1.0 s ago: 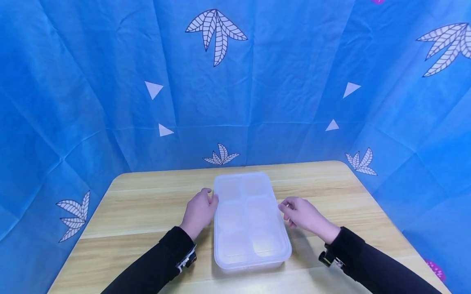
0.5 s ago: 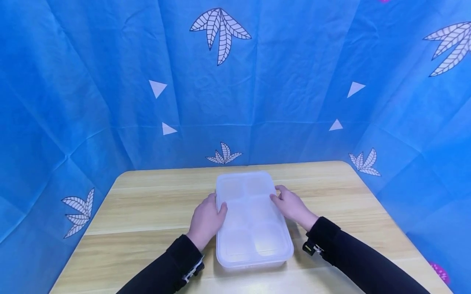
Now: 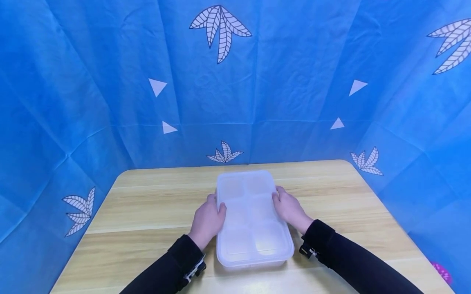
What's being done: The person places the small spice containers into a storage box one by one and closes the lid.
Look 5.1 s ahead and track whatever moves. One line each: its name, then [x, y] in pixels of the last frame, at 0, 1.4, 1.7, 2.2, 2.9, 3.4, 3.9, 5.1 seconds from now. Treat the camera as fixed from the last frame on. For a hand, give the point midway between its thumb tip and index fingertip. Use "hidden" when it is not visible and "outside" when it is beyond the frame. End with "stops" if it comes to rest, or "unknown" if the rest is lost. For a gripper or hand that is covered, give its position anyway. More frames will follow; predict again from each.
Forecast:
left hand: [214, 200] [213, 199] [213, 199] [212, 200] [215, 218] [217, 236] [215, 239] [202, 213]
right hand: [271, 189] [269, 190] [270, 190] [269, 190] [267, 179] [259, 172] [256, 173] [287, 186]

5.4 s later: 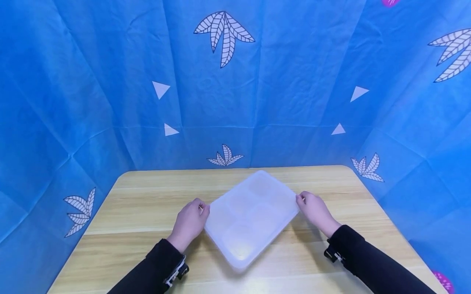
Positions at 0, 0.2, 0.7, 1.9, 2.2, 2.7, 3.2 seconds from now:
left hand: [201, 208] [201, 204] [204, 195] [207, 188] [205, 189] [203, 200] unknown
right hand: [293, 199] [295, 202] [298, 215] [300, 231] [301, 227] [296, 211] unknown

